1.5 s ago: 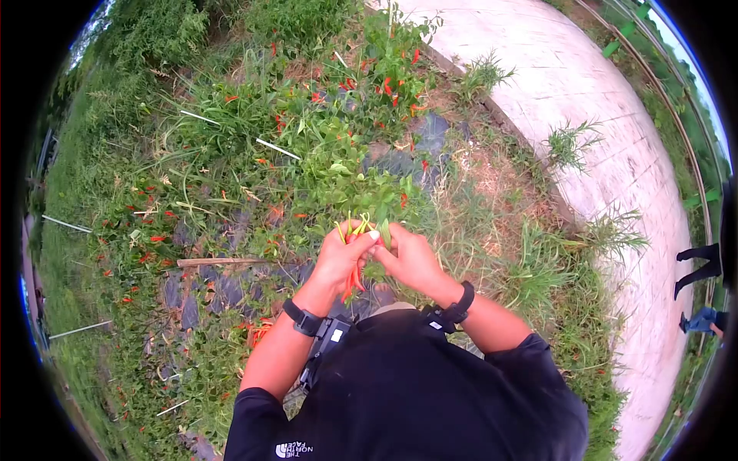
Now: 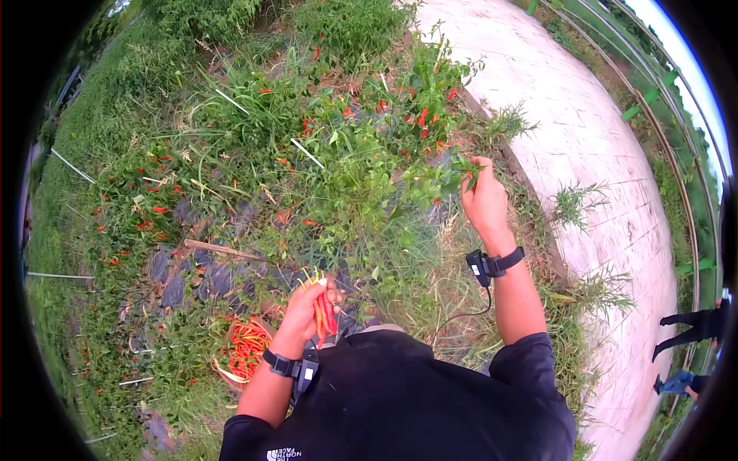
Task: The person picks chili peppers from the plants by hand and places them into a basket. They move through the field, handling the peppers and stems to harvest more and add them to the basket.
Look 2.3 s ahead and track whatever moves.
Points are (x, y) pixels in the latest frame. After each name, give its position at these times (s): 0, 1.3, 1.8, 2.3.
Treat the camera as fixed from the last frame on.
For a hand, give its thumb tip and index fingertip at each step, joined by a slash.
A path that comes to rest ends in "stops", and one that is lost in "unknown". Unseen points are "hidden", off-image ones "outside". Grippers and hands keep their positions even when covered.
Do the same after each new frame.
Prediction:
bunch of red chili peppers: (322, 309) (292, 343) (243, 370) (243, 403)
green leafy pepper sprig: (465, 173) (439, 178) hidden hidden
left hand: (321, 278)/(328, 283) (287, 318)/(293, 322) (239, 357)/(243, 354) (233, 391)/(237, 388)
right hand: (469, 177)/(475, 159) (450, 155)/(442, 150) (248, 258)/(252, 247) (245, 398)/(241, 381)

